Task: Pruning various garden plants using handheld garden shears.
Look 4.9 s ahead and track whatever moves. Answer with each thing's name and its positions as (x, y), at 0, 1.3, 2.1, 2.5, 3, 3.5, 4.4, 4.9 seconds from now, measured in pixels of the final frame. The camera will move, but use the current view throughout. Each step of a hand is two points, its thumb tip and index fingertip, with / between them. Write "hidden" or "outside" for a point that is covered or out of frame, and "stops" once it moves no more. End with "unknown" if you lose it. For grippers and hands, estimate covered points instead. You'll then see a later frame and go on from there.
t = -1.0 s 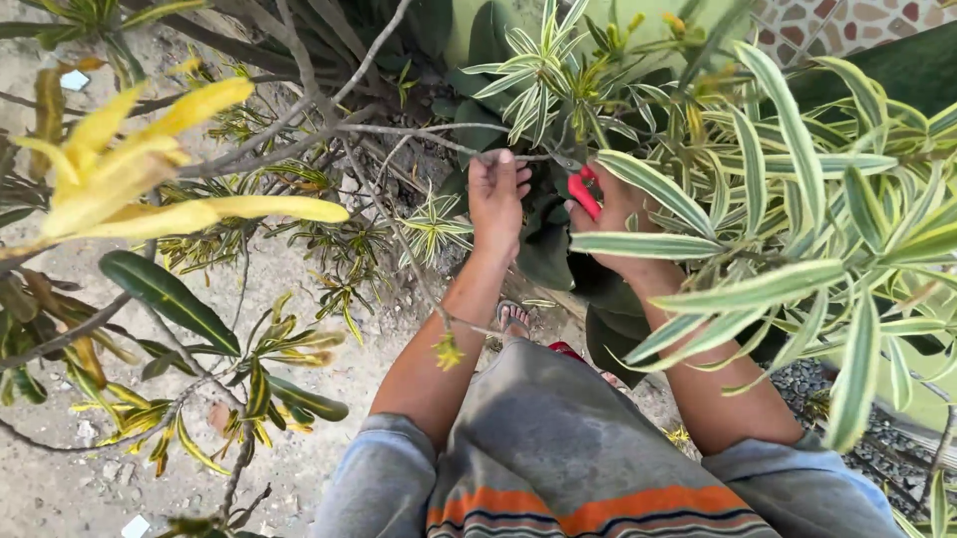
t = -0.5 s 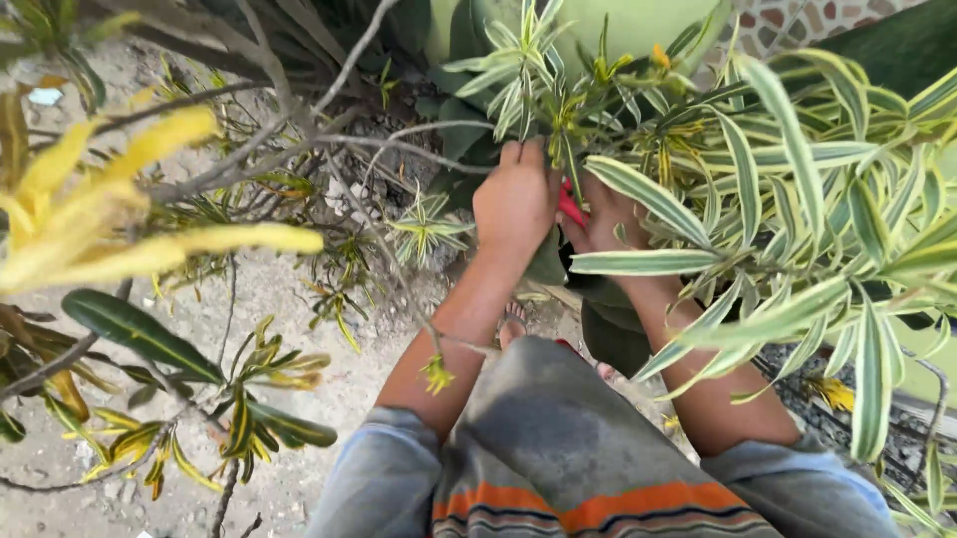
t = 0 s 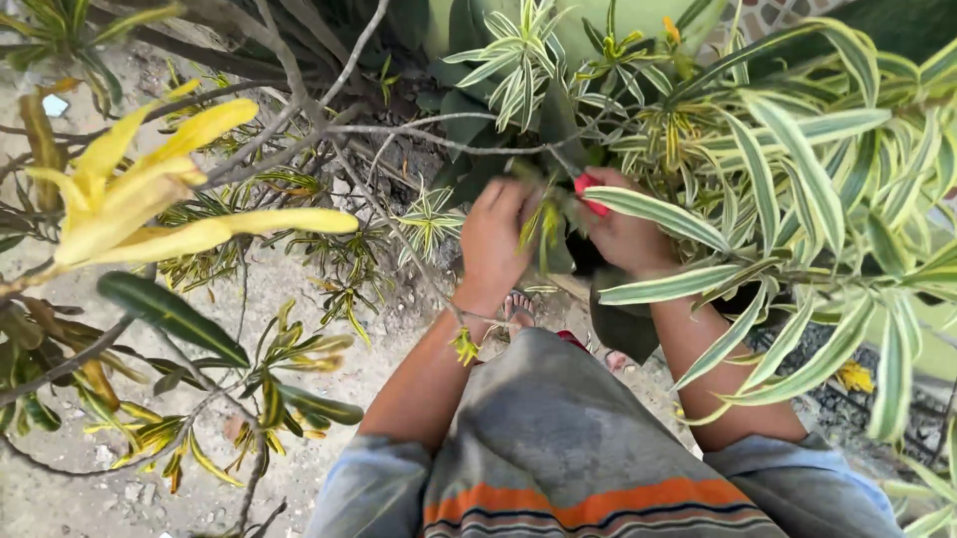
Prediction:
red-handled garden shears: (585, 187) (661, 189) (618, 152) (615, 149) (622, 167) (618, 160) (622, 163) (636, 158)
yellow-green croton sprig: (665, 129) (665, 129) (516, 54) (517, 48) (515, 46) (512, 54) (502, 61) (553, 47)
left hand: (541, 203)/(536, 188) (631, 121)/(635, 87) (596, 66)/(601, 70) (588, 69)/(599, 74) (581, 63)/(597, 69) (578, 67)/(596, 74) (572, 72)/(585, 83) (624, 81)/(627, 90)
right hand: (570, 210)/(586, 175) (669, 176)/(655, 173) (644, 147)/(609, 163) (633, 142)/(608, 165) (622, 163)/(611, 171) (615, 157)/(606, 169) (623, 155)/(611, 168) (625, 163)/(640, 161)

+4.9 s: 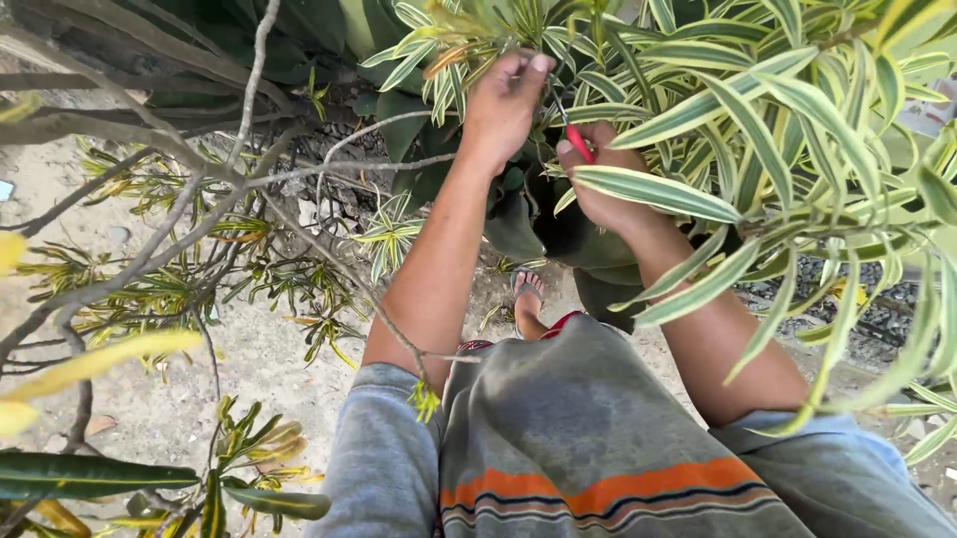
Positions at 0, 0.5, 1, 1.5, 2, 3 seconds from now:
red-handled garden shears: (574, 138) (559, 125) (562, 125) (592, 141) (583, 155) (511, 248)
yellow-green croton sprig: (464, 36) (483, 5) (576, 32) (563, 23) (559, 59) (480, 345)
left hand: (542, 61)/(549, 67) (528, 17)/(519, 31) (556, 45)/(559, 36) (561, 57)/(551, 70) (543, 61)/(542, 43) (445, 351)/(437, 325)
right hand: (563, 147)/(580, 139) (545, 136)/(564, 123) (548, 134)/(564, 123) (579, 161)/(596, 128) (572, 168)/(584, 158) (503, 254)/(504, 243)

